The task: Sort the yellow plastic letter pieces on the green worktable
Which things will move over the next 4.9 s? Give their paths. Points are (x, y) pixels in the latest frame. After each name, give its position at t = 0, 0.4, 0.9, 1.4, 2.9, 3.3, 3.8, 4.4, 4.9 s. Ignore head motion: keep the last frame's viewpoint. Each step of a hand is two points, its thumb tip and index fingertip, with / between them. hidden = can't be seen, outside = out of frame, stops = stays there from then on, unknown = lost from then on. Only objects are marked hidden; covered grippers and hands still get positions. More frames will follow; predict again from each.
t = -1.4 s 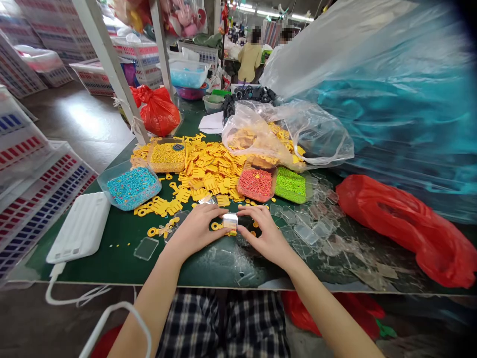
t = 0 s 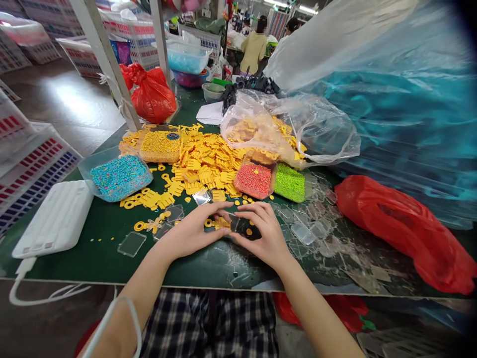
yellow ridged plastic piece with ring handle: (220, 224) (221, 226) (221, 223) (221, 224) (241, 230) (311, 112) hidden hidden hidden
small clear plastic cover: (237, 225) (230, 227) (227, 222) (224, 224) (245, 230) (312, 116) hidden hidden hidden
left hand: (229, 228)/(234, 206) (226, 219)/(234, 206) (229, 232)/(226, 213) (223, 233)/(219, 218) (232, 240)/(234, 217) (221, 218)/(223, 211) (211, 209)/(213, 209) (221, 233)/(222, 232) (212, 219)/(211, 219)
right hand: (230, 231)/(232, 217) (229, 233)/(232, 222) (230, 231)/(228, 213) (228, 233)/(226, 217) (243, 220)/(238, 226) (311, 108)/(305, 126) (233, 147)/(231, 143) (210, 195)/(207, 191) (216, 209)/(204, 201)

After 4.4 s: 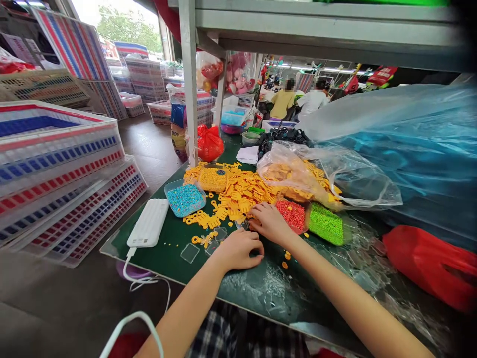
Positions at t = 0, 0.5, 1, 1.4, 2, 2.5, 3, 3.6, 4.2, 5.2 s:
yellow ridged plastic tile: hidden hidden hidden hidden hidden hidden hidden (261, 256) (260, 257) (263, 246)
left hand: (260, 257)/(260, 256) (253, 242)/(251, 242) (212, 213)/(221, 203) (209, 209)/(217, 209) (209, 214)/(211, 216) (225, 213)/(222, 214) (243, 221)/(234, 214) (251, 250)/(256, 253) (253, 255)/(257, 256) (264, 257)/(274, 254)
right hand: (250, 221)/(248, 218) (255, 235)/(244, 225) (249, 235)/(246, 234) (267, 239)/(264, 242) (256, 238)/(255, 226) (246, 222)/(244, 220) (252, 230)/(253, 230) (255, 260)/(264, 257) (262, 265)/(262, 254) (265, 253)/(268, 244)

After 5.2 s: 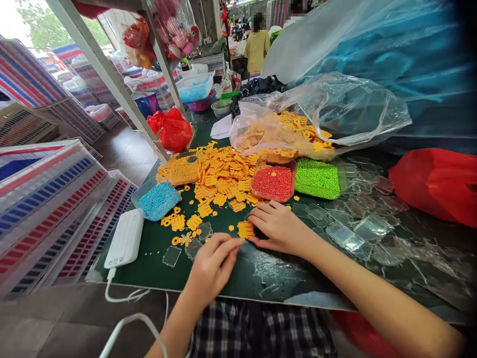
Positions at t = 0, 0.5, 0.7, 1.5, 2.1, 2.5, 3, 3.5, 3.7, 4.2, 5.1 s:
yellow plastic ring handle: hidden (213, 226) (229, 223) (234, 224) (237, 223) (238, 225) (233, 223) (233, 219) (233, 217) (230, 215) (232, 229)
left hand: (236, 248)/(247, 241) (225, 223)/(230, 217) (240, 218)/(241, 216) (238, 222)/(239, 220) (238, 224)/(241, 223) (238, 224)/(242, 224) (232, 222)/(236, 220) (231, 220)/(234, 218) (231, 220)/(234, 218) (227, 219)/(228, 214) (238, 228)/(240, 216)

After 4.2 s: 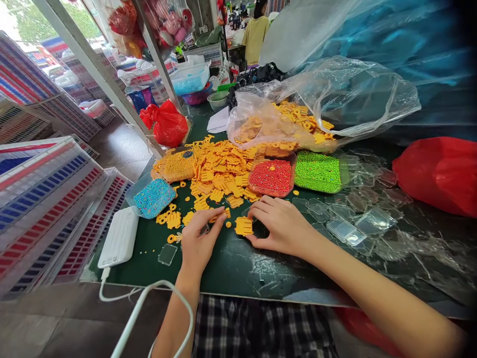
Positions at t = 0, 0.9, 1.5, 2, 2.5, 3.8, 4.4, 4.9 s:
yellow ridged plastic tile: (244, 227) (247, 231) (248, 231) (247, 232) (244, 240) (237, 241) stops
yellow plastic ring handle: (227, 212) (229, 226) (230, 227) (229, 228) (185, 253) hidden (220, 236) (220, 236)
clear tub of blue beads: (152, 197) (152, 197) (152, 197) (152, 197) (152, 197) (152, 197) (148, 199) (195, 180)
left hand: (223, 216)/(224, 211) (235, 225)/(237, 213) (235, 227)/(238, 216) (235, 228)/(237, 219) (182, 258)/(185, 245) (235, 234)/(234, 221) (153, 212)/(154, 211) (194, 208)/(199, 209)
right hand: (247, 233)/(251, 223) (250, 237)/(254, 226) (251, 238)/(254, 226) (250, 239)/(255, 228) (247, 246)/(252, 235) (238, 246)/(241, 237) (237, 247)/(240, 238) (253, 205)/(241, 202)

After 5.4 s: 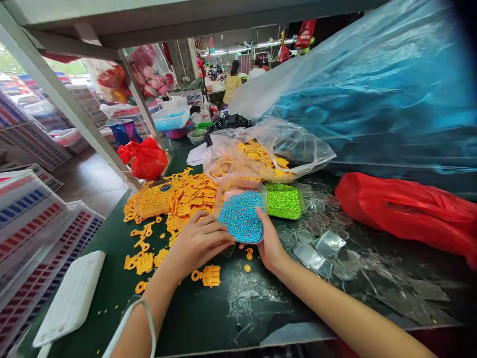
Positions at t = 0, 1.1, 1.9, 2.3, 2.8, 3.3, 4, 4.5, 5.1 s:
clear tub of blue beads: (241, 214) (222, 244) (227, 241) (226, 241) (225, 241) (225, 243) (224, 248) stops
left hand: (233, 242)/(235, 242) (205, 223)/(208, 227) (226, 251)/(217, 260) (218, 251)/(215, 260) (220, 260)/(219, 265) (209, 222)/(211, 222) (206, 221)/(210, 222) (214, 233)/(213, 239) (215, 235)/(212, 241)
right hand: (254, 206)/(243, 206) (235, 224)/(226, 221) (236, 222)/(229, 221) (236, 221)/(228, 224) (234, 222)/(227, 226) (233, 223)/(225, 227) (231, 226)/(224, 233) (227, 229)/(223, 230) (227, 230)/(221, 233)

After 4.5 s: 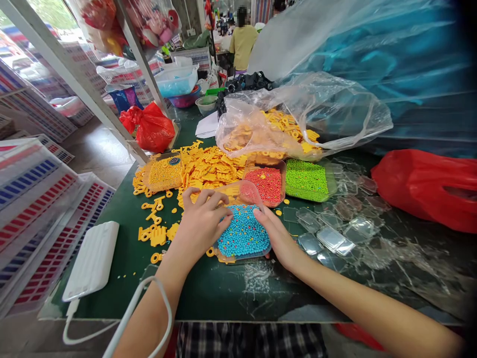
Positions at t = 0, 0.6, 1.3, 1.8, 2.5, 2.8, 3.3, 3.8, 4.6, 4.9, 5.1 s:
left hand: (231, 211)/(230, 217) (231, 213)/(228, 220) (222, 202)/(222, 205) (220, 198)/(218, 202) (225, 213)/(243, 208) (226, 214)/(243, 213) (231, 219)/(248, 219) (238, 226)/(250, 228) (239, 226)/(248, 232) (243, 231)/(255, 233) (238, 230)/(246, 239)

